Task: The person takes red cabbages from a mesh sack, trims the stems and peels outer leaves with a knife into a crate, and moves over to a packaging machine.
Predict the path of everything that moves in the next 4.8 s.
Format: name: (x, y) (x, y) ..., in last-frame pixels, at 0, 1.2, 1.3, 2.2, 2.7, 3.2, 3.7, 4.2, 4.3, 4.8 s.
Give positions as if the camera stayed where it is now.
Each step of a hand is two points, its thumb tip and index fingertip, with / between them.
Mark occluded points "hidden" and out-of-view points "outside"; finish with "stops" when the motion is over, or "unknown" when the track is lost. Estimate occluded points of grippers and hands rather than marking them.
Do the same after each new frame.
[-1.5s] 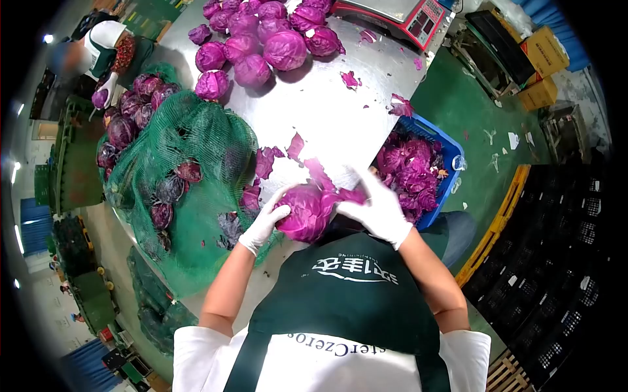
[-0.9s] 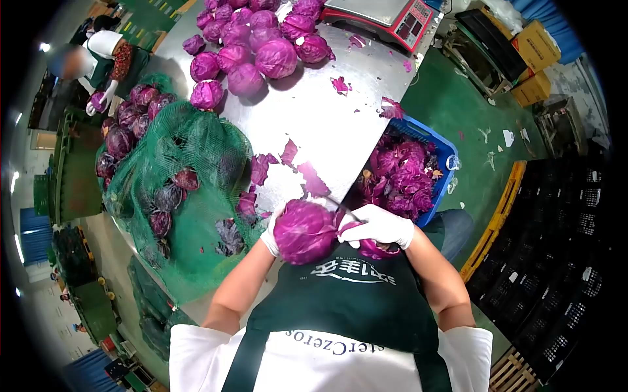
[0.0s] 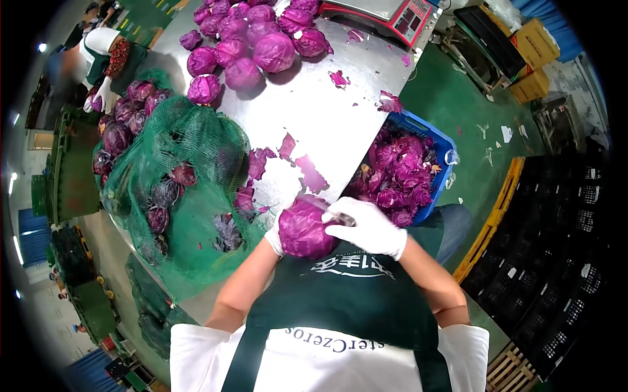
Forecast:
large red cabbage: (307, 229) (288, 252) (294, 241) (303, 240) (269, 88) (213, 8) hidden hidden hidden hidden
red cabbage: (184, 175) (184, 175) (184, 175) (184, 175) (184, 175) (184, 175) (187, 182) (296, 209) (315, 200) (349, 157)
curved knife with wooden handle: (332, 214) (391, 182) (350, 188) (375, 202) (401, 206) (374, 190) (330, 182) (339, 189) (352, 193) (365, 174)
left hand: (324, 230)/(333, 217) (285, 208)/(323, 215) (286, 198)/(317, 204) (298, 205)/(319, 206) (244, 90)/(270, 78) (175, 153)/(174, 149) (187, 174)/(173, 181) (282, 223)/(271, 193) (320, 234)/(297, 189) (357, 175)/(334, 134)
right hand: (329, 230)/(326, 218) (376, 220)/(365, 212) (340, 228)/(339, 203) (363, 221)/(358, 216) (391, 203)/(388, 197) (370, 206)/(369, 192) (324, 184)/(317, 169) (332, 199)/(328, 186) (346, 197)/(342, 191) (366, 193)/(366, 170)

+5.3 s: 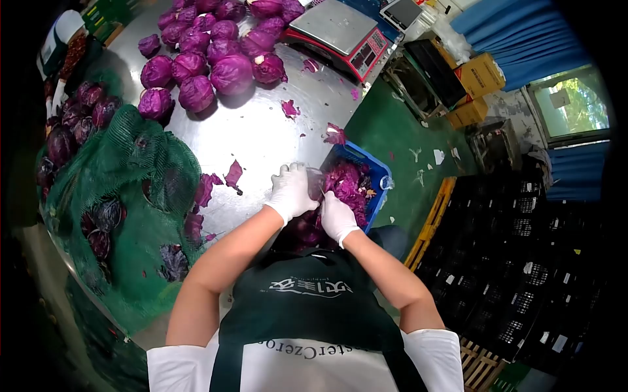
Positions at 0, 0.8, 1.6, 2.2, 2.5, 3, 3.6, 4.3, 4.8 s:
red cabbage: (308, 185) (282, 218) (285, 207) (272, 222) (275, 223) (273, 225) (278, 215) (262, 220) (284, 217)
curved knife with wooden handle: (324, 196) (317, 213) (340, 197) (354, 187) (300, 211) (301, 213) (292, 205) (336, 188) (297, 200)
left hand: (314, 203)/(298, 164) (291, 227)/(268, 200) (293, 207)/(278, 188) (275, 231)/(255, 205) (284, 231)/(261, 216) (285, 236)/(263, 220) (293, 217)/(266, 190) (254, 217)/(239, 207) (286, 211)/(277, 201)
right hand: (323, 202)/(328, 201) (314, 221)/(319, 215) (299, 195)/(296, 188) (345, 190)/(356, 183) (295, 224)/(304, 205) (301, 221)/(300, 211) (292, 210)/(293, 204) (330, 201)/(334, 187) (297, 208)/(298, 201)

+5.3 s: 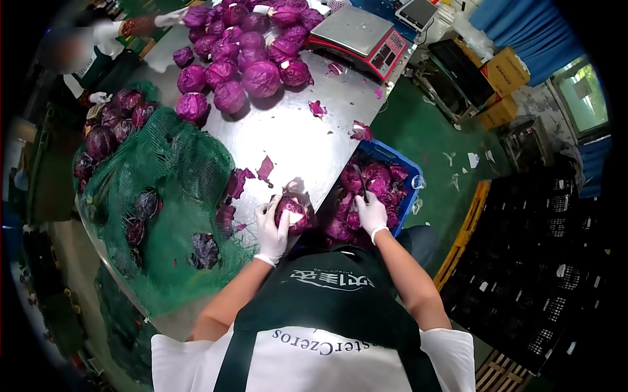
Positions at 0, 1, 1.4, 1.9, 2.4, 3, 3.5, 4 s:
curved knife with wooden handle: (364, 191) (366, 203) (315, 201) (324, 190) (334, 189) (327, 198) (348, 193) (303, 192)
left hand: (287, 214)/(279, 197) (296, 231)/(264, 203) (313, 231)/(289, 194) (312, 231)/(294, 193) (306, 230)/(288, 194) (310, 233)/(293, 198) (284, 222)/(264, 202) (304, 235)/(291, 191)
right hand: (358, 196)/(364, 193) (359, 210)/(368, 206) (310, 212)/(315, 196) (316, 210)/(322, 198) (326, 202)/(330, 206) (321, 212)/(324, 212) (342, 203)/(349, 194) (309, 215)/(314, 202)

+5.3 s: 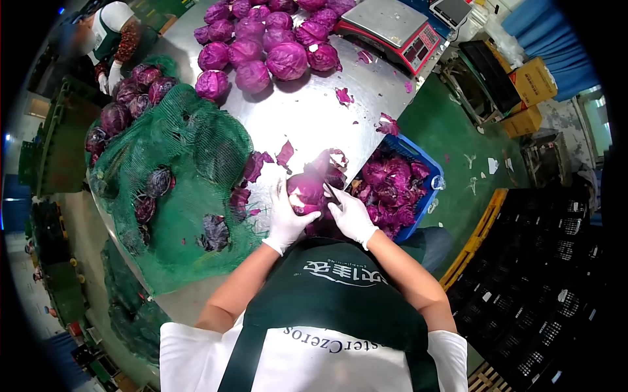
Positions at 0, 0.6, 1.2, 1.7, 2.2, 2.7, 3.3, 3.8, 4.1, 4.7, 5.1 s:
red cabbage: (304, 195) (320, 189) (316, 201) (322, 204) (322, 203) (321, 197) (306, 192) (301, 194) (290, 127) hidden hidden
curved knife with wooden handle: (332, 195) (352, 184) (369, 175) (375, 166) (381, 157) (352, 201) (393, 202) (352, 188) (360, 197) (366, 219) (368, 230)
left hand: (318, 213)/(282, 176) (334, 203)/(307, 166) (326, 226)/(300, 183) (327, 224)/(310, 183) (324, 222)/(316, 179) (324, 210)/(310, 175) (281, 180)/(307, 179) (279, 176)/(314, 178) (267, 119)/(291, 114) (168, 158)/(166, 158) (165, 186)/(145, 172)
right hand: (331, 204)/(326, 187) (327, 184)/(338, 166) (357, 183)/(359, 192) (351, 198)/(359, 180) (367, 170)/(368, 168) (339, 206)/(343, 203) (381, 205)/(387, 198) (339, 193)/(333, 184) (348, 198)/(343, 193) (375, 185)/(378, 171) (361, 213)/(364, 204)

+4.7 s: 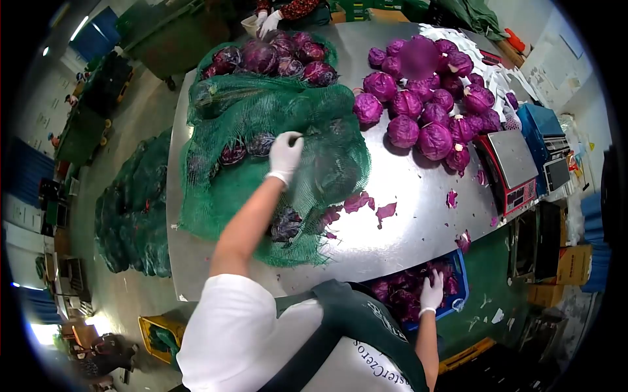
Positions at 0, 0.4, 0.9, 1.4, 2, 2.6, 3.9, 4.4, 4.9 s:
small red cabbage: (260, 146) (262, 142) (384, 247) (404, 267) (393, 260) (396, 258) (394, 249) (403, 247) (391, 245)
curved knife with wooden handle: (407, 300) (399, 308) (406, 266) (407, 283) (414, 267) (414, 256) (428, 275) (418, 255) (420, 257)
left hand: (302, 138)/(298, 136) (270, 153)/(261, 126) (379, 265)/(385, 224) (402, 284)/(405, 248) (395, 252)/(394, 229) (405, 268)/(401, 242) (381, 256)/(401, 226) (404, 255)/(407, 231) (388, 251)/(391, 227)
right hand: (427, 279)/(436, 270) (405, 292)/(409, 287) (397, 283)/(404, 270) (402, 290)/(404, 290) (403, 276)/(406, 266) (408, 267)/(413, 260) (413, 281)/(417, 277) (409, 257)/(422, 247) (411, 260)/(410, 257)

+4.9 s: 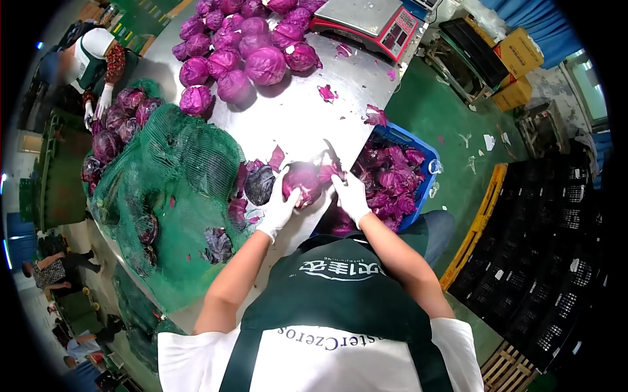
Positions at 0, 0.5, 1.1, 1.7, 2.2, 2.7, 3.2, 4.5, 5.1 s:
small red cabbage: (301, 184) (310, 193) (300, 190) (294, 198) (305, 190) (315, 173) (303, 196) (313, 194) (319, 197)
curved knife with wooden handle: (339, 169) hidden hidden (330, 182) (329, 187) (339, 184) (349, 180) (328, 184) (335, 178)
left hand: (300, 192)/(287, 169) (292, 185)/(286, 183) (298, 195)/(290, 174) (303, 218)/(284, 179) (318, 208)/(290, 171) (326, 189)/(303, 158) (316, 212)/(290, 182) (319, 213)/(304, 171) (321, 218)/(313, 175)
right hand: (332, 179)/(332, 176) (316, 203)/(335, 172) (346, 191)/(347, 187) (319, 198)/(320, 186) (323, 202)/(325, 186) (325, 179)/(329, 169) (337, 184)/(336, 180) (319, 198)/(331, 179) (321, 189)/(333, 173)

